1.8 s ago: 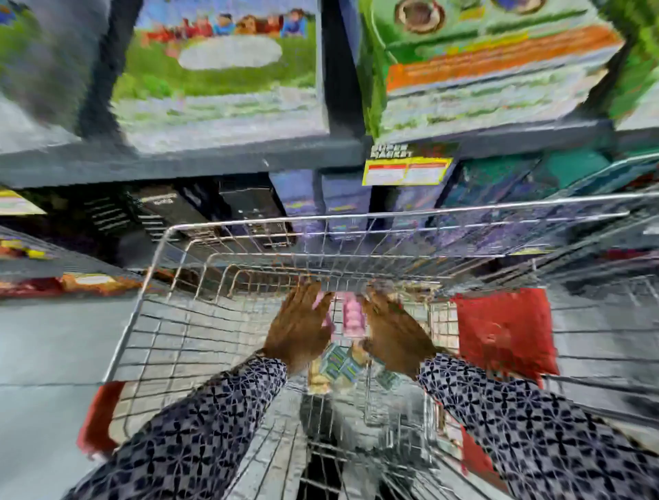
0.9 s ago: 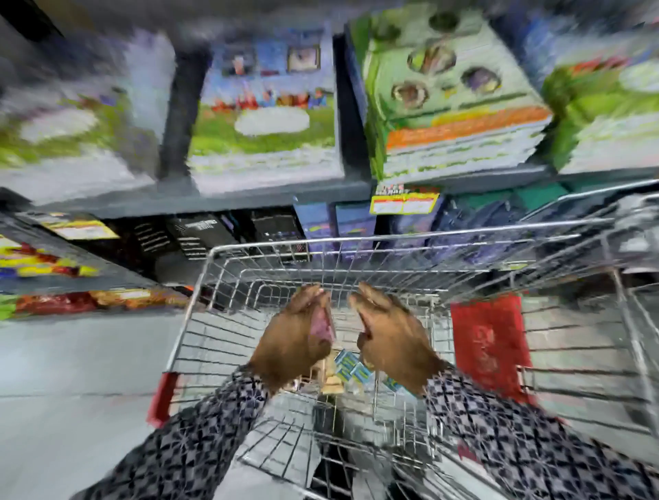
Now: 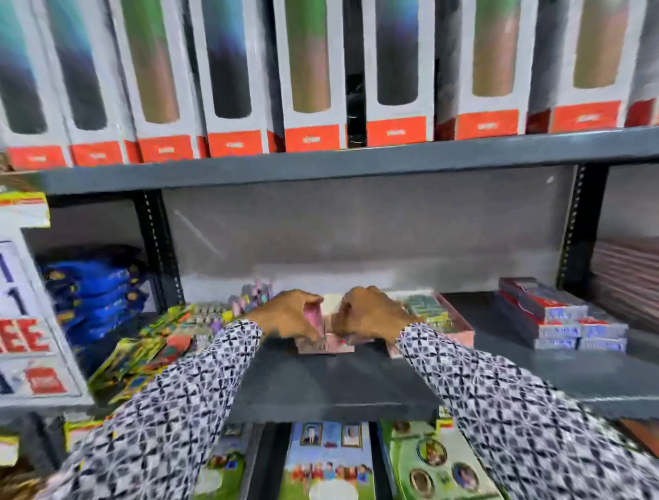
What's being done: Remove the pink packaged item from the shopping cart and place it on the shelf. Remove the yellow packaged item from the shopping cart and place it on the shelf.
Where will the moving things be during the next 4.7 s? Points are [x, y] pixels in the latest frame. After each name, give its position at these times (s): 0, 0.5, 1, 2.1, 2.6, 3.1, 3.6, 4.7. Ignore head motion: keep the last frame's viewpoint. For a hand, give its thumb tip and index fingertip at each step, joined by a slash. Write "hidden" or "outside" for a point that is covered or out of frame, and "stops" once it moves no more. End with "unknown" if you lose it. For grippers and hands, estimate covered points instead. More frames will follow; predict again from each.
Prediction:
pink eraser pack: [314, 319] [309, 332] [316, 324] hidden hidden hidden hidden hidden
pink eraser pack: [342, 315] [335, 330] [332, 323] hidden hidden hidden hidden hidden
yellow eraser pack: outside outside outside outside outside outside outside [313, 315]
yellow eraser pack: outside outside outside outside outside outside outside [335, 313]
left hand: [317, 344]/[318, 299] [313, 343]/[320, 322] [311, 329]/[320, 315] outside outside outside outside [313, 333]/[309, 309]
right hand: [337, 330]/[346, 323] [337, 339]/[334, 333] [335, 326]/[334, 325] outside outside outside outside [348, 328]/[330, 313]

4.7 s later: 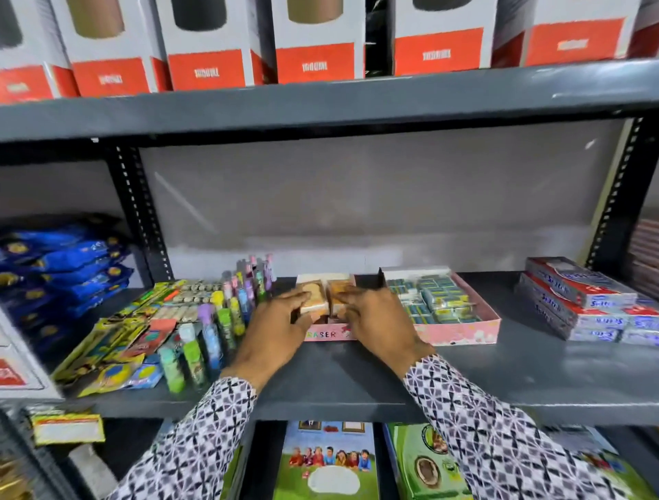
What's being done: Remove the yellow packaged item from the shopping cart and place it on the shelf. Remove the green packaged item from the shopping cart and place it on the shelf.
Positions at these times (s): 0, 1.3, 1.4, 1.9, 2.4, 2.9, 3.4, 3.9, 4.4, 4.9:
green and blue striped pack: outside outside outside outside outside outside [416, 343] [432, 299] [422, 305] [429, 306]
green and blue striped pack: outside outside outside outside outside outside [487, 395] [461, 309] stops
left hand: [313, 317]/[309, 289] outside outside outside outside outside [413, 364]/[396, 313] [426, 297]/[412, 293] [409, 313]/[418, 310] [417, 307]/[425, 299]
right hand: [353, 312]/[333, 294] outside outside outside outside outside [512, 410]/[479, 347] [471, 324]/[456, 312] [474, 315]/[473, 325] [457, 329]/[449, 309]

